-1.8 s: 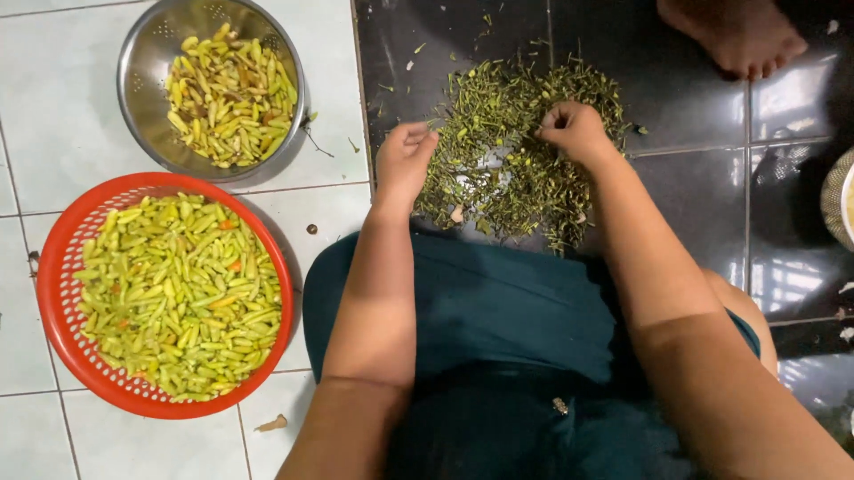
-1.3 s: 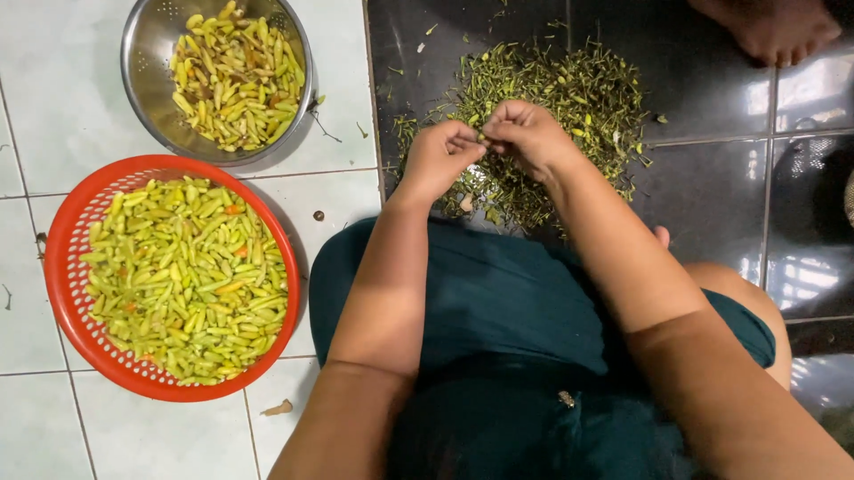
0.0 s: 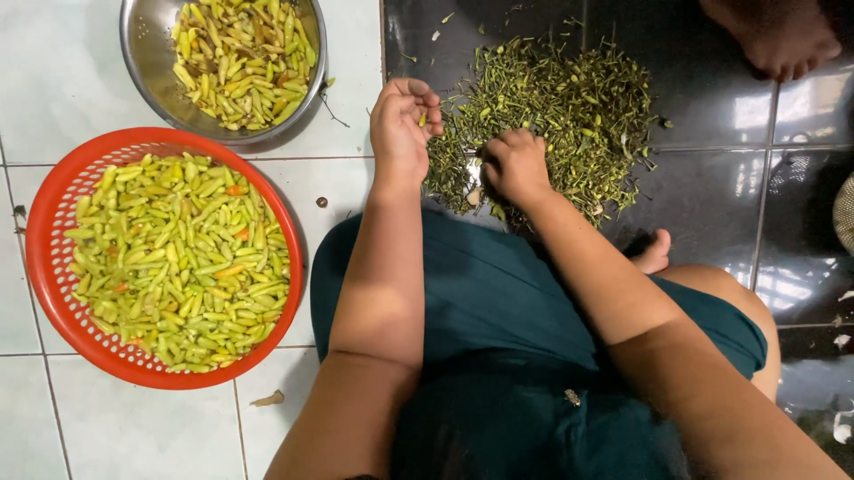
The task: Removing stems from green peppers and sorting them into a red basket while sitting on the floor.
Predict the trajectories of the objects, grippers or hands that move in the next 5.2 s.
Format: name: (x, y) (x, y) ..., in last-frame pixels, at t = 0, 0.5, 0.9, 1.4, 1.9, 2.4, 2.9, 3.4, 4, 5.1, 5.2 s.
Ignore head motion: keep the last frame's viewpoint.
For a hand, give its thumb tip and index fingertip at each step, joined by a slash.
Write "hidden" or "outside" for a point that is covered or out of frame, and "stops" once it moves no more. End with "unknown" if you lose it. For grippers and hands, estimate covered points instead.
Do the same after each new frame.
handful of small green peppers: (423, 120) (424, 131) (428, 130) (433, 129) (439, 128) (443, 135) (448, 141) (451, 147) (450, 140) (465, 135) (465, 135)
small green pepper: hidden hidden hidden hidden hidden (497, 127) (494, 134) (529, 107) hidden hidden hidden
left hand: (412, 103)/(424, 89) (423, 95)/(428, 96) (488, 124)/(488, 117) (467, 111)/(469, 107) (442, 107)/(460, 99) (485, 128)/(480, 124) (489, 124)/(489, 132) (447, 102)/(451, 109) (448, 97)/(469, 113) (496, 133)/(490, 133) (498, 134)/(490, 134)
right hand: (491, 164)/(489, 149) (495, 149)/(496, 146) (487, 123)/(493, 124) (501, 143)/(495, 121) (495, 121)/(495, 108) (492, 135)/(496, 120) (494, 139)/(500, 128) (534, 112)/(537, 105) (505, 114)/(514, 105) (500, 119)/(504, 123) (496, 122)/(500, 124)

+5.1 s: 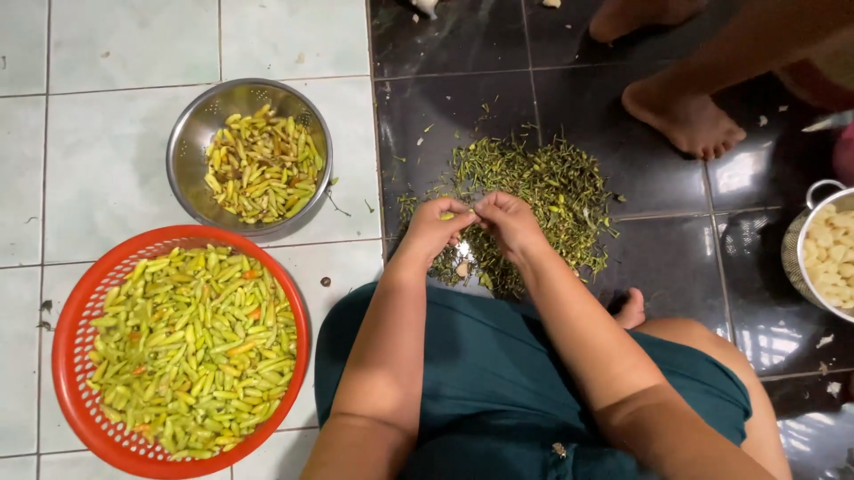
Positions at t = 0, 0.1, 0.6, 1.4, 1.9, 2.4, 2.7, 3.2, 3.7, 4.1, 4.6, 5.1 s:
handful of small green peppers: (447, 216) (447, 216) (433, 197) (422, 206) (437, 206) (439, 207) (440, 208) (442, 214) (444, 215) (446, 216) stops
left hand: (473, 214)/(469, 214) (475, 214)/(469, 215) (431, 188)/(431, 192) (420, 186)/(427, 187) (461, 202)/(460, 203) (447, 191)/(448, 195) (446, 187)/(441, 189) (447, 196)/(453, 191) (470, 207)/(468, 211) (465, 203)/(463, 213) (456, 199)/(457, 198) (457, 200)/(462, 197)
right hand: (476, 202)/(480, 205) (473, 205)/(476, 206) (489, 208)/(494, 199) (462, 195)/(463, 189) (469, 204)/(470, 202) (484, 200)/(485, 190) (481, 144)/(482, 139) (483, 163)/(484, 158) (481, 209)/(484, 212) (490, 202)/(499, 207) (533, 158)/(538, 151) (532, 165)/(533, 162)

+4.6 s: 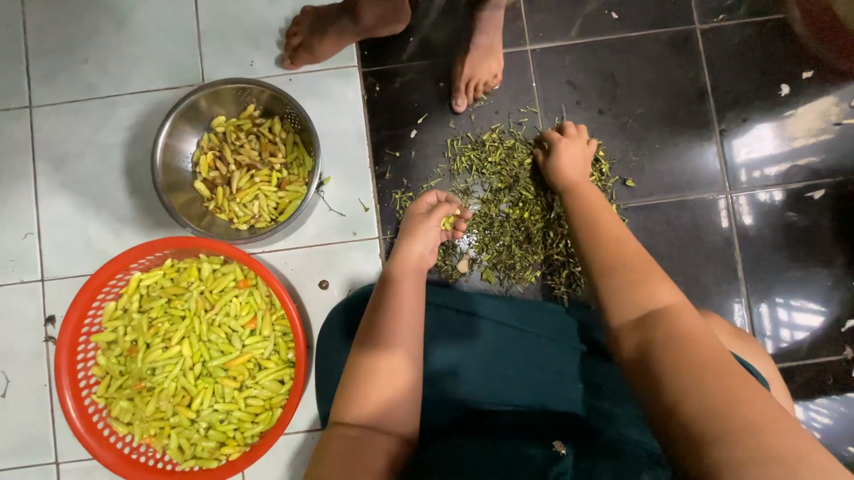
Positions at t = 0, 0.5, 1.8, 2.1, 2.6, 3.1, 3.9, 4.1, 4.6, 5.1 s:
left hand: (454, 203)/(456, 202) (456, 204)/(461, 201) (459, 190)/(463, 195) (462, 192)/(464, 195) (482, 207)/(479, 205) (475, 207)/(473, 211) (456, 194)/(459, 194) (459, 194)/(463, 196) (476, 196)/(479, 200) (462, 194)/(463, 199)
right hand: (537, 152)/(542, 144) (535, 160)/(537, 156) (505, 152)/(513, 144) (511, 169)/(514, 167) (490, 213)/(500, 213) (483, 208)/(489, 214) (540, 184)/(547, 179) (527, 186)/(523, 175) (483, 200)/(485, 197) (474, 177)/(481, 182)

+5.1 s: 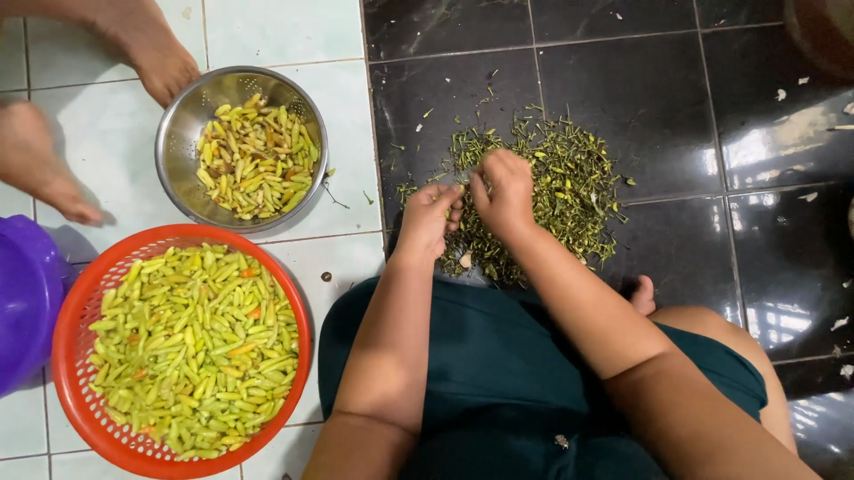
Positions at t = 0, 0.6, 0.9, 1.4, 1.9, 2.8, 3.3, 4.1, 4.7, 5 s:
left hand: (457, 188)/(459, 192) (444, 184)/(447, 176) (447, 186)/(454, 182) (477, 199)/(475, 198) (476, 196)/(475, 199) (467, 191)/(466, 185) (446, 185)/(449, 181) (452, 189)/(459, 184) (468, 179)/(483, 184) (462, 181)/(475, 186)
right hand: (470, 170)/(477, 175) (541, 151)/(541, 147) (537, 158)/(542, 154) (483, 206)/(486, 200) (482, 195)/(487, 194) (481, 191)/(483, 196) (537, 157)/(538, 158) (531, 171)/(532, 164) (528, 136)/(521, 129) (539, 159)/(537, 155)

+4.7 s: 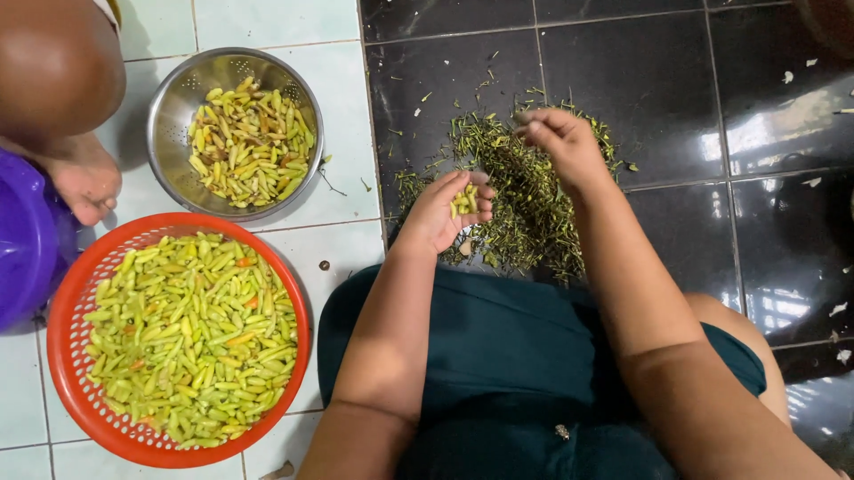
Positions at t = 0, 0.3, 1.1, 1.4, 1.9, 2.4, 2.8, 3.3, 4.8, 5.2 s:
clear plastic lidded box: hidden hidden hidden hidden hidden hidden hidden (830, 86) (537, 54) (364, 58)
left hand: (467, 171)/(483, 176) (461, 173)/(474, 178) (455, 171)/(467, 177) (459, 172)/(469, 178) (480, 187)/(480, 191) (478, 193)/(479, 196) (480, 187)/(481, 189) (480, 192)/(480, 194) (463, 175)/(467, 181) (481, 196)/(479, 204)
right hand: (528, 126)/(521, 120) (540, 150)/(538, 146) (512, 191)/(510, 178) (508, 182)/(511, 178) (482, 188)/(487, 185) (482, 185)/(492, 187) (486, 185)/(491, 187) (486, 189)/(490, 192) (566, 56)/(591, 67) (410, 51)/(432, 43)

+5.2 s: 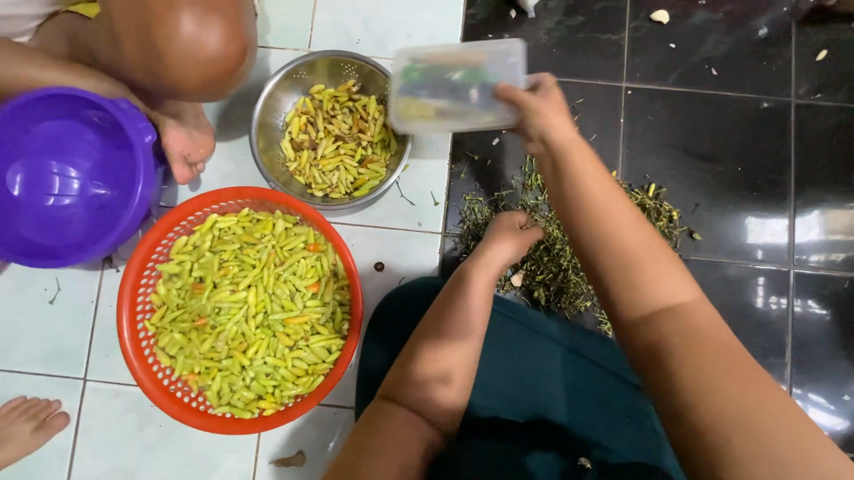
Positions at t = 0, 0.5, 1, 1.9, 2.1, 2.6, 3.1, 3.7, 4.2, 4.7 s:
clear plastic lidded box: (458, 87) (331, 122) stops
handful of small green peppers: hidden hidden (506, 214) (521, 223) (525, 227) (506, 217) hidden hidden hidden (518, 215)
left hand: (538, 232)/(534, 239) (510, 193)/(511, 197) (506, 186)/(515, 198) (537, 196)/(536, 206) (536, 193)/(543, 213) (517, 190)/(519, 192) (528, 204)/(528, 206) (537, 212)/(534, 219) (533, 206)/(534, 213) (520, 192)/(527, 200)
right hand: (502, 88)/(521, 84) (557, 103)/(556, 97) (570, 237)/(575, 227) (567, 222)/(569, 208) (561, 223)/(566, 212) (518, 248)/(525, 233) (544, 226)/(546, 221) (546, 219)/(550, 218) (577, 205)/(581, 204) (580, 234)/(582, 223)

